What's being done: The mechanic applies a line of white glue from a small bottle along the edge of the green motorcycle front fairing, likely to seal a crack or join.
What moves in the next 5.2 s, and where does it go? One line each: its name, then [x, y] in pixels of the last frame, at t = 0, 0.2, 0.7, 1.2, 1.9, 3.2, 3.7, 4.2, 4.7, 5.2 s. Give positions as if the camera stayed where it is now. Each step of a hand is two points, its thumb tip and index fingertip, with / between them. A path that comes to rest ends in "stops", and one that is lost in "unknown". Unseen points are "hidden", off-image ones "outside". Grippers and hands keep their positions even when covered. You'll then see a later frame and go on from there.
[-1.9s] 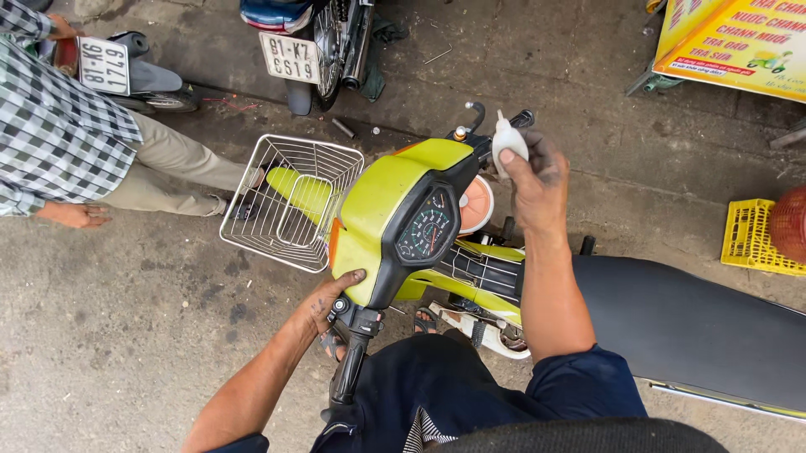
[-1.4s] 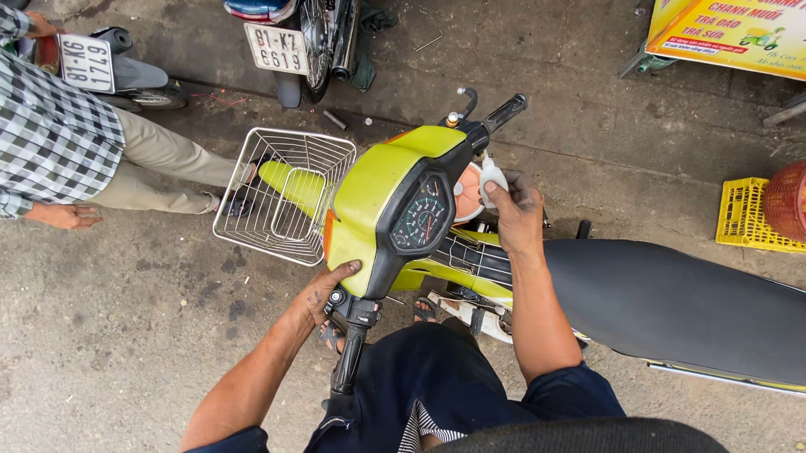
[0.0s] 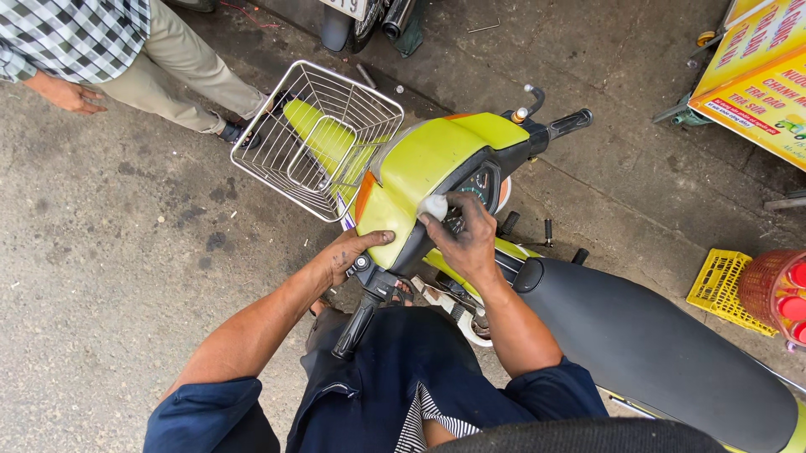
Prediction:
small white glue bottle: [435, 206] [459, 179] [536, 136] [559, 170] [556, 141] [519, 213] [447, 273] [442, 278] [460, 267] [470, 208]
left hand: [395, 237]/[389, 236] [390, 237]/[384, 238] [398, 240]/[390, 244] [394, 235]/[388, 240] [396, 235]/[402, 230] [399, 237]/[402, 224] [403, 240]/[394, 242] [404, 236]/[397, 238] [402, 237]/[392, 239] [400, 238]/[389, 243]
right hand: [427, 220]/[443, 208] [448, 191]/[469, 182] [529, 139]/[542, 141] [552, 170]/[565, 171] [555, 141]/[565, 146] [513, 218]/[530, 209] [436, 285]/[448, 268] [433, 288]/[443, 272] [448, 277]/[461, 266] [455, 222]/[476, 206]

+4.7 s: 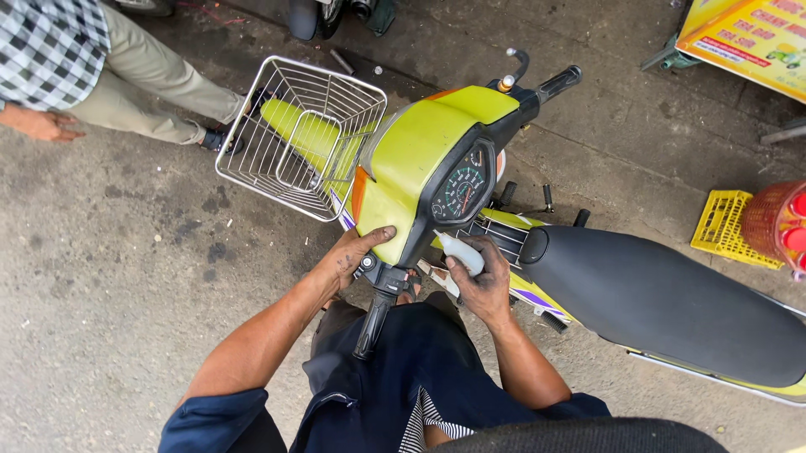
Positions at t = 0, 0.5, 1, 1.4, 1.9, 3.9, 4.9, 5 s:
small white glue bottle: [461, 253] [463, 193] [388, 66] [392, 81] [415, 65] hidden [576, 279] [578, 283]
left hand: [398, 231]/[388, 233] [396, 232]/[386, 237] [390, 237]/[392, 232] [402, 231]/[393, 236] [399, 227]/[389, 235] [426, 240]/[418, 235] [404, 252]/[397, 246] [405, 252]/[398, 246]
right hand: [450, 265]/[462, 252] [450, 210]/[470, 191] [380, 71]/[388, 72] [381, 80]/[394, 85] [402, 67]/[409, 66] unknown

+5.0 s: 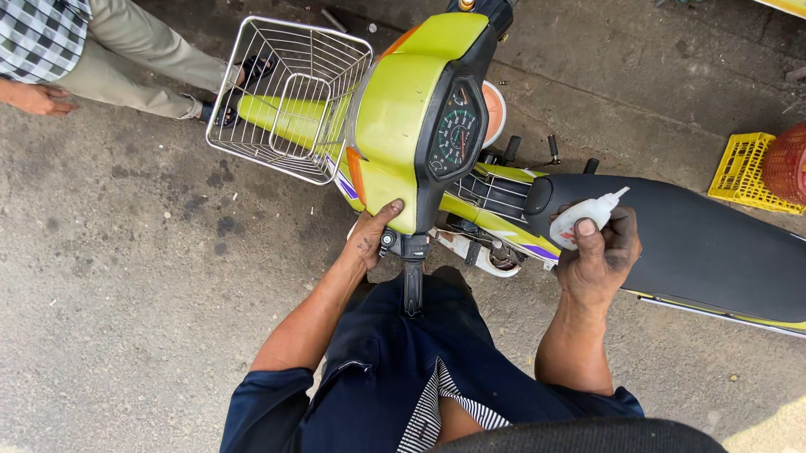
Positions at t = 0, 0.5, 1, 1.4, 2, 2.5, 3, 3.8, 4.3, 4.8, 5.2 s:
small white glue bottle: [584, 218] [567, 227] [478, 220] [438, 228] [475, 276] [471, 291] [497, 179] [505, 148] [503, 140] [514, 173] [467, 274]
left hand: [406, 201]/[400, 198] [409, 207]/[400, 199] [409, 206]/[401, 199] [410, 204]/[401, 197] [401, 202]/[402, 197] [360, 211]/[369, 205] [414, 76]/[416, 71] [432, 45]/[425, 48] [468, 43]/[449, 49] outside [237, 232]/[235, 225]
right hand: [587, 226]/[594, 224] [568, 240]/[578, 235] [468, 230]/[484, 219] [427, 239]/[446, 226] [462, 283]/[483, 279] [458, 298]/[480, 294] [498, 181]/[499, 182] [508, 139]/[502, 144] [499, 135]/[495, 141] [504, 175]/[518, 170] [458, 280]/[472, 273]

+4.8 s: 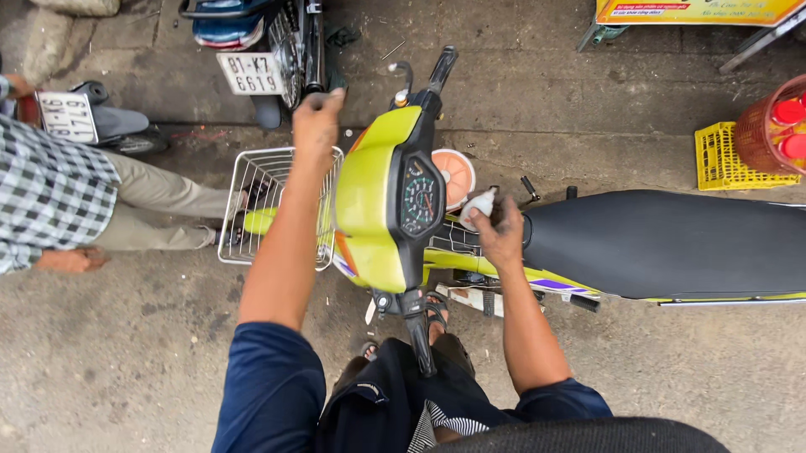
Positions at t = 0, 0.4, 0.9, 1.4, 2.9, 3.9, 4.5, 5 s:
small white glue bottle: [477, 209] [464, 308] [308, 435] outside outside outside outside [478, 396]
left hand: [342, 93]/[340, 103] [253, 325]/[251, 319] [262, 405]/[278, 402] outside outside outside outside [479, 390]/[483, 392]
right hand: [469, 213]/[480, 206] [457, 317]/[469, 307] [297, 446]/[303, 429] outside outside outside outside [513, 369]/[521, 367]

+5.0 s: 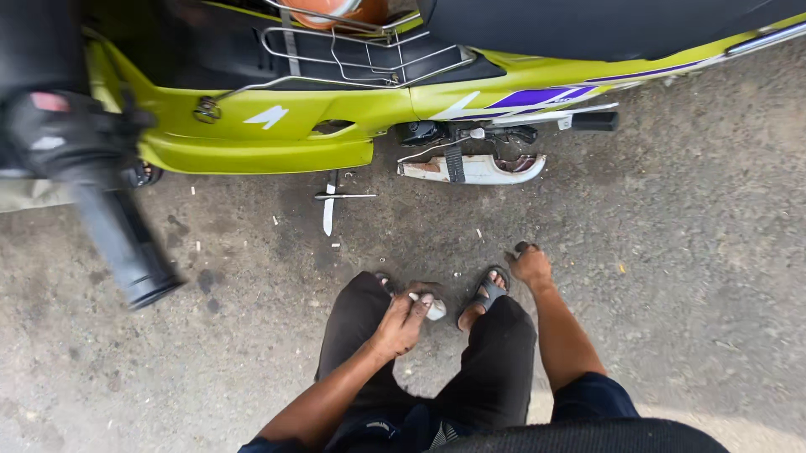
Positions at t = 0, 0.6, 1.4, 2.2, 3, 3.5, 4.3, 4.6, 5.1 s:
small white glue bottle: [432, 307] [433, 247] [414, 233] [352, 252] [368, 246] [423, 232] [409, 329] [311, 363] outside
rusty white chain guard: [474, 170] [463, 177] [442, 195] hidden hidden hidden hidden hidden hidden
knife with dark handle: [329, 204] [329, 204] [329, 204] [329, 204] [359, 218] [375, 229] [520, 267] [428, 282] [234, 314]
black-handled screwdriver: [343, 196] [343, 196] [343, 196] [343, 196] [360, 216] [375, 226] [518, 259] [436, 276] [264, 311]
left hand: [431, 300]/[441, 300] [436, 252]/[443, 247] [415, 238]/[423, 237] [349, 255]/[365, 253] [372, 248]/[380, 249] [429, 229]/[430, 230] [422, 322]/[423, 329] [312, 359]/[327, 357] outside/[40, 445]
right hand: [503, 255]/[517, 250] [505, 176]/[529, 182] [504, 222]/[494, 203] [345, 199]/[358, 184] [371, 219]/[366, 210] [390, 223]/[393, 212] [512, 280]/[524, 275] [516, 323]/[532, 320] [261, 349]/[289, 333]

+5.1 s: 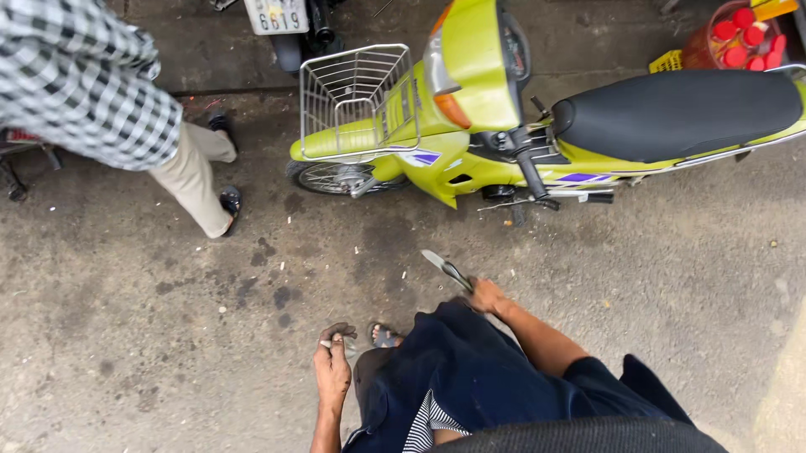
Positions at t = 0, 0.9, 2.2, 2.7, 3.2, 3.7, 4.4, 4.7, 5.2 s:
small white glue bottle: [343, 345] [107, 229] outside outside [272, 63] [280, 86] [337, 131] [317, 131] [261, 106]
knife with dark handle: [450, 271] [238, 129] hidden [410, 0] stops
black-handled screwdriver: [456, 276] [249, 137] hidden outside stops
left hand: [338, 341]/[348, 333] [88, 228]/[105, 222] outside outside [276, 54]/[286, 65] [281, 72]/[294, 82] [333, 118]/[345, 126] [314, 117]/[327, 124] [257, 93]/[270, 99]
right hand: [453, 301]/[466, 294] [234, 145]/[242, 153] outside [284, 88]/[289, 105] [467, 141]/[468, 166] [480, 148]/[472, 160] [458, 92]/[476, 92] [415, 100]/[410, 108] [424, 104]/[423, 115]

